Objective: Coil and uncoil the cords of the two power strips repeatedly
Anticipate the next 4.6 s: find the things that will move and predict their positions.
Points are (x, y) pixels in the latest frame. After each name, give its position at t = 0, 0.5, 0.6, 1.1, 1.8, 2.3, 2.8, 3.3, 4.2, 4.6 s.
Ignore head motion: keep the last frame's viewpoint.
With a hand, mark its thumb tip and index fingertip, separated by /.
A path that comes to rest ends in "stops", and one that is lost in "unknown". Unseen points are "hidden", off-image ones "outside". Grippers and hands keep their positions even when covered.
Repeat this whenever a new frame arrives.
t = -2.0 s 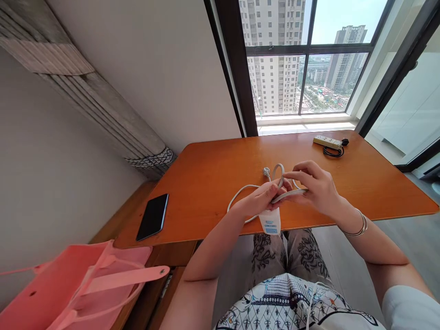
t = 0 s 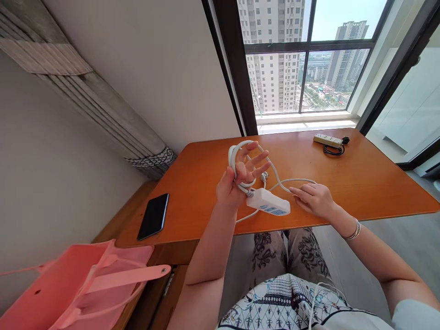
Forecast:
white power strip with grey cord: (269, 202) (276, 218) (279, 226) (271, 242) (274, 229) (275, 224) (275, 225) (273, 225) (280, 224) (281, 210)
left hand: (231, 164)/(240, 183) (270, 177)/(270, 196) (273, 177)/(272, 198) (265, 169)/(267, 190) (274, 173)/(271, 183) (276, 173)/(276, 186) (279, 176)/(277, 189) (276, 171)/(272, 186) (268, 163)/(264, 185) (248, 159)/(255, 182)
right hand: (297, 195)/(289, 191) (276, 194)/(268, 186) (273, 186)/(266, 174) (285, 165)/(285, 177) (294, 161)/(289, 175) (293, 165)/(292, 177) (293, 165)/(297, 178) (291, 164)/(293, 178) (296, 168)/(283, 175) (284, 188)/(272, 192)

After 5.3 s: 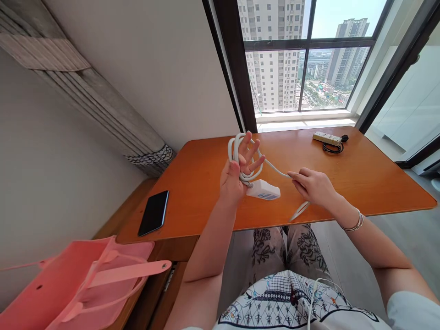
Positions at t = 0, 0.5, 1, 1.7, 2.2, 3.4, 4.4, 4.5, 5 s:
white power strip with grey cord: (262, 190) (272, 208) (266, 234) (267, 227) (274, 228) (283, 226) (265, 202) (265, 200) (271, 199)
left hand: (233, 154)/(243, 168) (275, 177)/(285, 178) (281, 177)/(282, 195) (279, 171)/(280, 183) (272, 167)/(269, 182) (271, 161)/(276, 180) (190, 149)/(215, 163) (194, 149)/(219, 164) (246, 148)/(258, 167)
right hand: (294, 180)/(287, 176) (275, 189)/(275, 188) (285, 190)/(272, 172) (288, 175)/(289, 173) (299, 187)/(287, 180) (299, 171)/(288, 173) (324, 187)/(319, 181) (320, 188)/(312, 183) (289, 217)/(287, 213)

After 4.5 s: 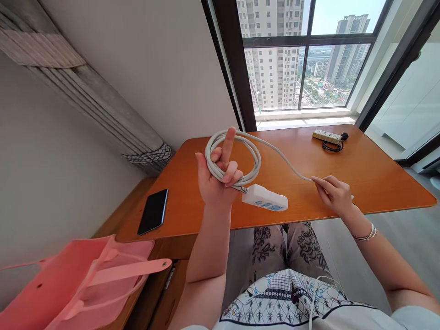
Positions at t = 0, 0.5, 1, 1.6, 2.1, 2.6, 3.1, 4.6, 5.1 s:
white power strip with grey cord: (265, 198) (271, 197) (280, 213) (279, 221) (277, 219) (271, 218) (275, 213) (290, 185) (301, 189)
left hand: (193, 147)/(219, 162) (246, 146)/(258, 165) (276, 162)/(280, 180) (255, 156)/(265, 176) (260, 156)/(269, 171) (276, 164)/(274, 170) (280, 194)/(276, 190) (282, 181)/(279, 181) (264, 163)/(278, 179)
right hand: (320, 186)/(313, 182) (290, 216)/(287, 212) (275, 160)/(273, 158) (289, 173)/(282, 167) (293, 175)/(284, 169) (290, 174)/(289, 173) (296, 172)/(297, 171) (294, 186)/(293, 175) (303, 183)/(302, 178)

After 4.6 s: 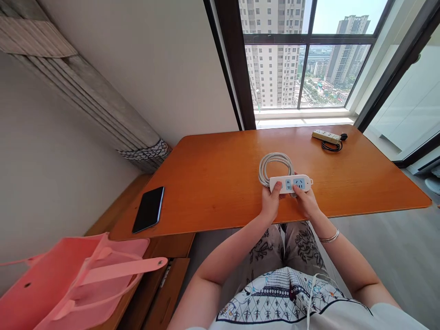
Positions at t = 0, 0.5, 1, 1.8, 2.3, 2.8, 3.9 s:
white power strip with grey cord: (289, 184) (300, 188) (301, 185) (304, 182) (342, 167) (357, 167) (359, 168)
left hand: (281, 180)/(278, 180) (263, 162)/(277, 178) (273, 166)/(275, 179) (287, 176)/(285, 178) (285, 179)/(284, 176) (286, 183)/(286, 182) (285, 185)/(287, 185)
right hand: (293, 185)/(292, 174) (302, 183)/(301, 178) (302, 178)/(302, 175) (303, 173)/(308, 174) (340, 158)/(344, 163) (354, 160)/(364, 166) (333, 167)/(336, 165)

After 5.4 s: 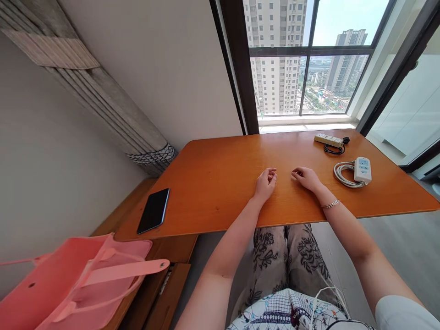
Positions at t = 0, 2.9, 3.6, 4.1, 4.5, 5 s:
white power strip with grey cord: (362, 171) (358, 175) (366, 170) (373, 167) (377, 168) (377, 167)
left hand: (275, 175)/(276, 171) (280, 182)/(283, 180) (281, 183)/(285, 182) stops
right hand: (292, 173)/(291, 174) (349, 167)/(350, 167) unknown

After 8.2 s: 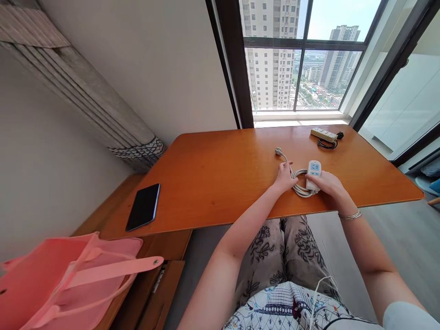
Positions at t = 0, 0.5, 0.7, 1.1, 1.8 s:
white power strip with grey cord: (313, 174) (312, 174) (312, 174) (308, 171) (303, 169)
left hand: (296, 179)/(293, 163) (296, 181)/(292, 163) (295, 182)/(293, 165) (293, 177)/(294, 176) (286, 174)/(288, 173)

